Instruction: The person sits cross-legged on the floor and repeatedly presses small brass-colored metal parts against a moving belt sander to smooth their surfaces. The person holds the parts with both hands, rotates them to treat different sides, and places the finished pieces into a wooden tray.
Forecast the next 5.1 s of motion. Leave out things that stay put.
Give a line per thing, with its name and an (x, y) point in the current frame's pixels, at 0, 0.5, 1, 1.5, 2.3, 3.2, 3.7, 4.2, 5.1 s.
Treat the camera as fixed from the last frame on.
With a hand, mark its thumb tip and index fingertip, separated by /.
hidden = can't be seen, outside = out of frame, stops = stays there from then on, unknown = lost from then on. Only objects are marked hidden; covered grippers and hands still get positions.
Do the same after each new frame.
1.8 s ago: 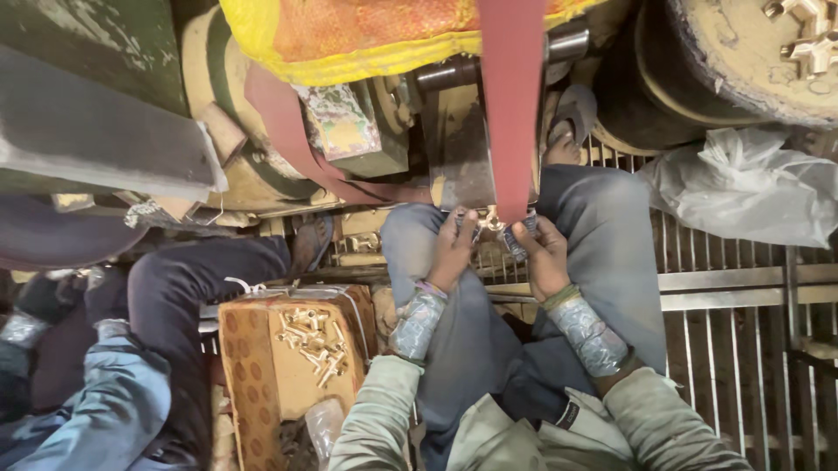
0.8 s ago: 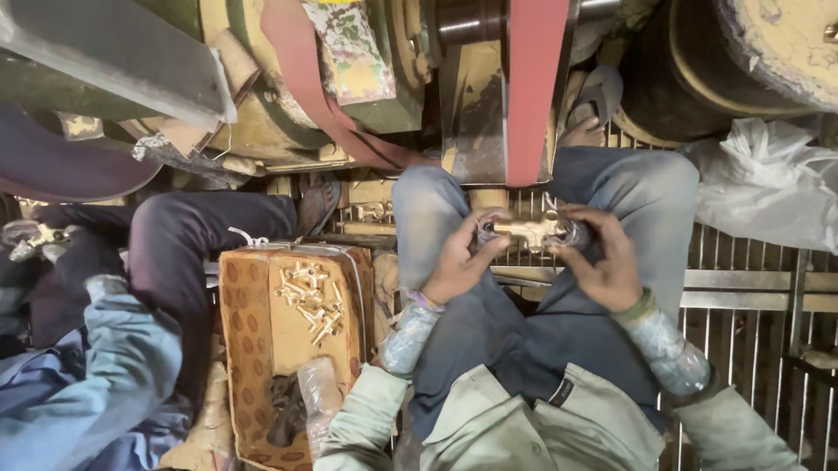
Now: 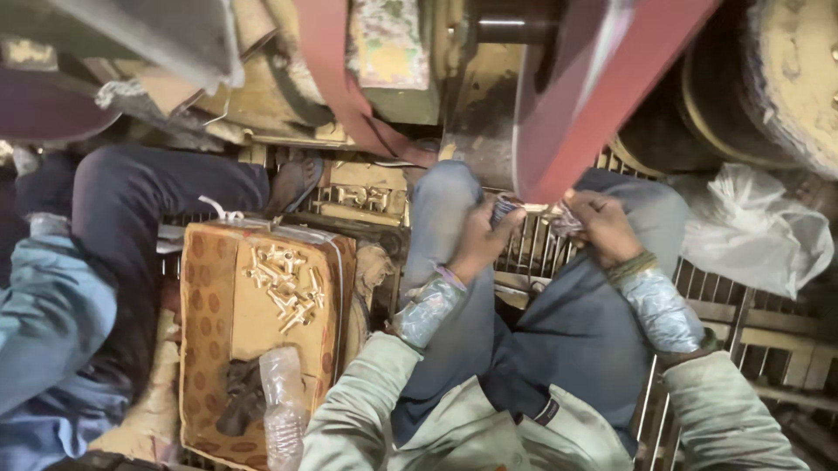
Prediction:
brass tap fitting: (536, 208) (546, 216) (538, 262) (544, 264) (535, 213) (525, 261) (540, 268) (534, 204) (545, 245)
small blue-grey cloth pad: (503, 209) (502, 220) (503, 298) (507, 256) (502, 212) (489, 251) (506, 256) (498, 214) (476, 261)
small blue-grey cloth pad: (566, 218) (575, 229) (557, 274) (573, 268) (563, 205) (566, 272) (566, 275) (564, 204) (557, 276)
left hand: (521, 210)/(519, 208) (520, 223)/(517, 224) (515, 302)/(508, 275) (520, 271)/(527, 247) (517, 214)/(520, 207) (506, 259)/(505, 239) (519, 263)/(519, 244) (515, 214)/(513, 207) (477, 260)/(491, 248)
right hand: (569, 196)/(559, 208) (572, 208)/(563, 212) (545, 286)/(549, 259) (564, 278)/(564, 251) (551, 211)/(539, 202) (560, 291)/(578, 254) (563, 280)/(567, 252) (547, 217)/(555, 189) (559, 254)/(544, 274)

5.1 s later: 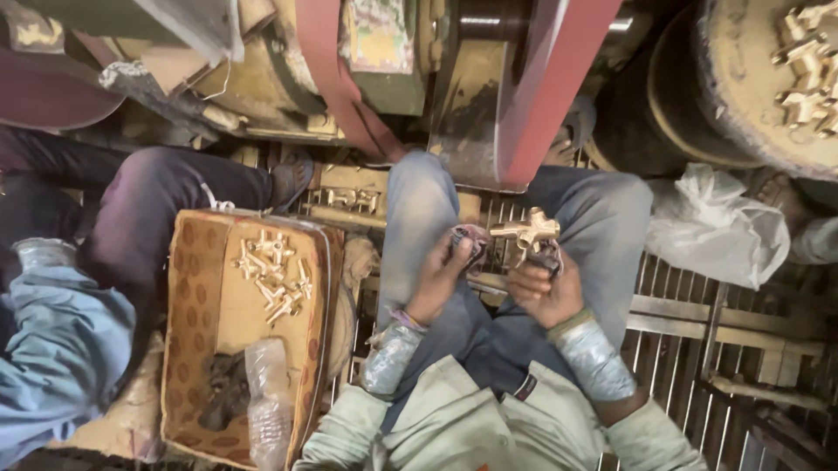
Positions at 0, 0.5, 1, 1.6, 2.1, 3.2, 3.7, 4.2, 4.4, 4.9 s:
brass tap fitting: (532, 230) (490, 261) (495, 286) (521, 268) (532, 239) hidden hidden hidden hidden hidden
brass tap fitting: hidden hidden hidden hidden hidden hidden (289, 301) (289, 301) (299, 302) (317, 278)
small blue-grey cloth pad: (467, 243) (447, 246) (466, 248) (487, 268) (493, 237) (483, 236) (261, 335) (277, 310) (288, 306) (338, 298)
small blue-grey cloth pad: (543, 259) (506, 296) (527, 283) (540, 280) (557, 252) hidden (534, 233) (524, 242) (516, 243) (442, 262)
left hand: (469, 241)/(481, 232) (454, 242)/(463, 246) (485, 246)/(474, 257) (493, 281)/(494, 251) (510, 245)/(512, 228) (484, 252)/(477, 232) (276, 321)/(266, 328) (287, 295)/(276, 315) (299, 294)/(295, 313) (320, 286)/(343, 296)
right hand: (545, 239)/(532, 256) (528, 262)/(492, 282) (526, 272)/(503, 257) (526, 289)/(533, 258) (551, 250)/(552, 233) (536, 202)/(558, 184) (537, 245)/(545, 222) (523, 255)/(529, 228) (516, 245)/(519, 236) (435, 291)/(439, 242)

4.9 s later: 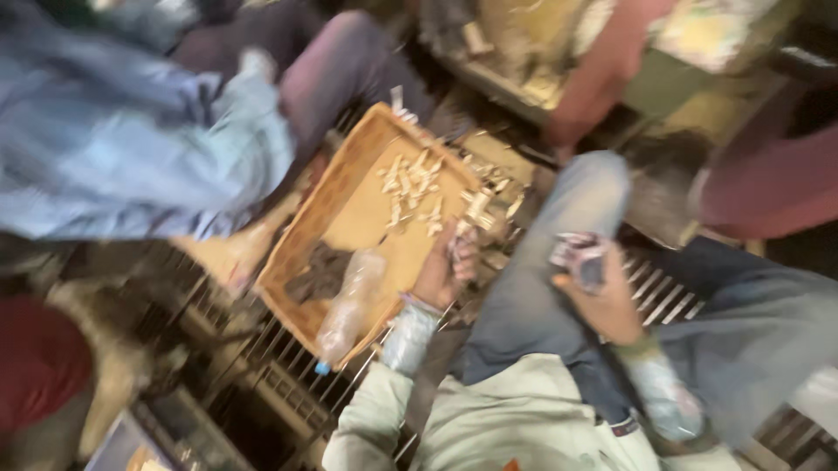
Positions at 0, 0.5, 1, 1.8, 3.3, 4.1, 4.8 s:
brass tap fitting: (475, 211) (680, 270) (661, 287) (662, 271) (673, 209) (669, 251) (709, 234)
small blue-grey cloth pad: (461, 241) (611, 274) (592, 257) (607, 252) (631, 200) (603, 230) (639, 223)
small blue-grey cloth pad: (580, 258) (673, 300) (681, 323) (666, 303) (642, 247) (664, 284) (711, 256)
left hand: (451, 221)/(467, 241) (626, 275)/(624, 284) (603, 258)/(608, 262) (619, 253)/(626, 258) (649, 201)/(640, 201) (617, 236)/(627, 231) (652, 229)/(654, 231)
right hand: (557, 281)/(588, 238) (660, 294)/(667, 288) (677, 334)/(682, 314) (654, 301)/(663, 289) (656, 237)/(652, 225) (640, 285)/(669, 263) (700, 251)/(700, 237)

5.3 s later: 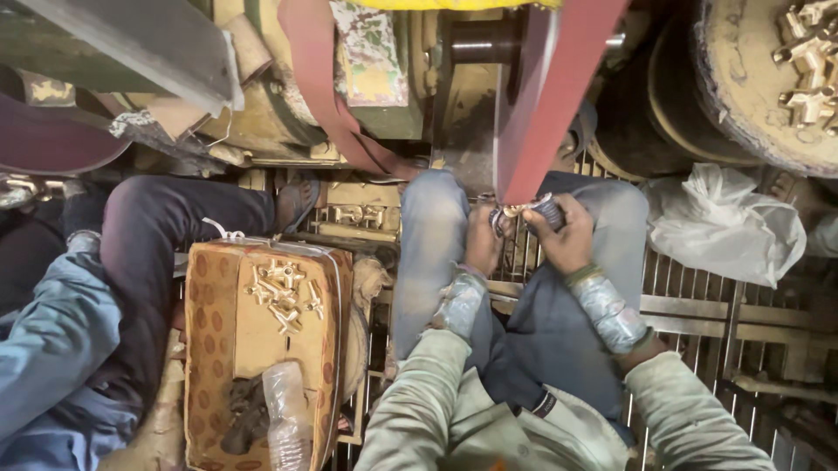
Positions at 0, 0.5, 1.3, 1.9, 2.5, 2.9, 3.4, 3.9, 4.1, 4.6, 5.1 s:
brass tap fitting: (515, 209) (527, 241) (504, 291) (519, 255) (515, 211) (513, 211) (519, 223) (492, 215) (498, 211) (493, 206) (492, 246)
small blue-grey cloth pad: (498, 220) (498, 242) (481, 266) (489, 252) (491, 220) (496, 217) (498, 228) (463, 214) (469, 206) (478, 223) (461, 244)
small blue-grey cloth pad: (545, 212) (563, 254) (537, 292) (548, 265) (544, 203) (542, 207) (552, 233) (527, 227) (528, 224) (500, 231) (532, 252)
left hand: (491, 204)/(503, 209) (493, 223)/(507, 226) (483, 276)/(497, 259) (497, 257)/(508, 243) (494, 212)/(506, 204) (493, 208)/(507, 200) (492, 228)/(503, 218) (473, 222)/(483, 206) (482, 210)/(489, 200) (490, 217)/(477, 199) (472, 256)/(475, 228)
right hand: (525, 213)/(542, 210) (539, 255)/(555, 237) (522, 310)/(523, 285) (545, 270)/(535, 255) (537, 202)/(531, 196) (525, 208)/(534, 200) (529, 238)/(539, 221) (521, 232)/(518, 219) (524, 220)/(517, 210) (513, 211)/(501, 204) (522, 262)/(525, 240)

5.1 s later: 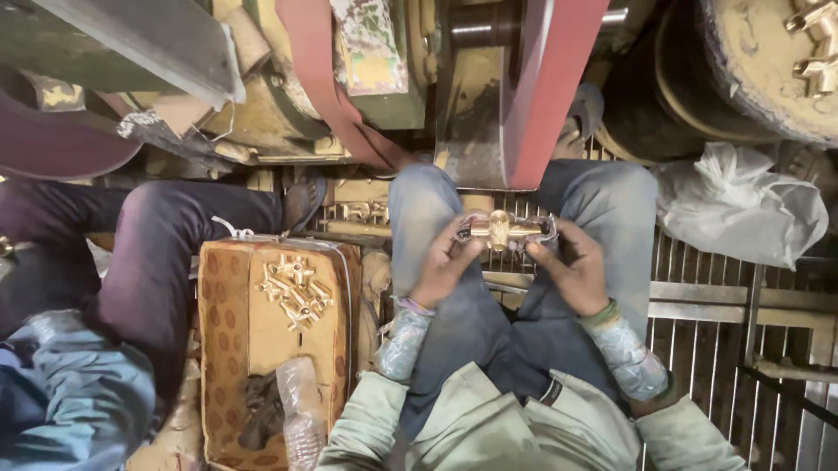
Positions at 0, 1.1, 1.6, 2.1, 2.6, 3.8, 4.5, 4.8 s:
brass tap fitting: (500, 230) (498, 219) (525, 250) (532, 208) (528, 195) (523, 233) (532, 197) (524, 194)
small blue-grey cloth pad: (467, 229) (465, 224) (492, 248) (502, 212) (501, 198) (487, 235) (498, 203) (507, 208)
small blue-grey cloth pad: (541, 235) (538, 229) (555, 260) (566, 207) (561, 190) (556, 234) (568, 198) (557, 200)
left hand: (479, 241)/(481, 213) (473, 218)/(483, 214) (504, 261)/(508, 232) (516, 223)/(512, 201) (515, 199)/(521, 196) (501, 240)/(502, 222) (507, 202)/(515, 204) (498, 191)/(514, 189)
right hand: (531, 246)/(533, 223) (527, 236)/(527, 217) (538, 274)/(547, 238) (551, 224)/(549, 199) (552, 193)/(543, 187) (559, 242)/(548, 223) (562, 200)/(553, 188) (545, 202)/(547, 191)

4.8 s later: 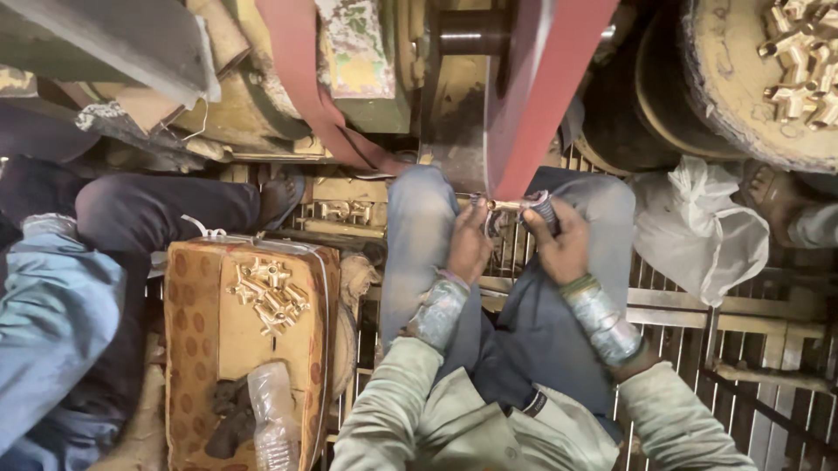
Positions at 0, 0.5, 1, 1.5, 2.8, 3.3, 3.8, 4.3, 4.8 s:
brass tap fitting: (507, 205) (514, 207) (488, 216) (493, 201) (487, 289) (501, 246) (494, 213) (500, 212) (481, 230)
small blue-grey cloth pad: (490, 218) (502, 225) (454, 218) (470, 203) (448, 257) (463, 244) (467, 213) (488, 213) (443, 229)
small blue-grey cloth pad: (538, 212) (524, 232) (521, 228) (510, 218) (527, 277) (531, 245) (525, 212) (522, 219) (511, 236)
left hand: (481, 202)/(497, 200) (498, 207)/(518, 204) (460, 215)/(474, 206) (484, 203)/(476, 194) (459, 256)/(465, 256) (469, 249)/(473, 235) (462, 204)/(478, 214) (487, 194)/(510, 192) (443, 219)/(457, 221)
right hand: (527, 213)/(529, 203) (514, 232)/(534, 221) (516, 232)/(516, 223) (522, 205)/(510, 198) (518, 296)/(512, 270) (520, 259)/(519, 232) (511, 221)/(511, 204) (505, 218)/(522, 207) (498, 245)/(501, 230)

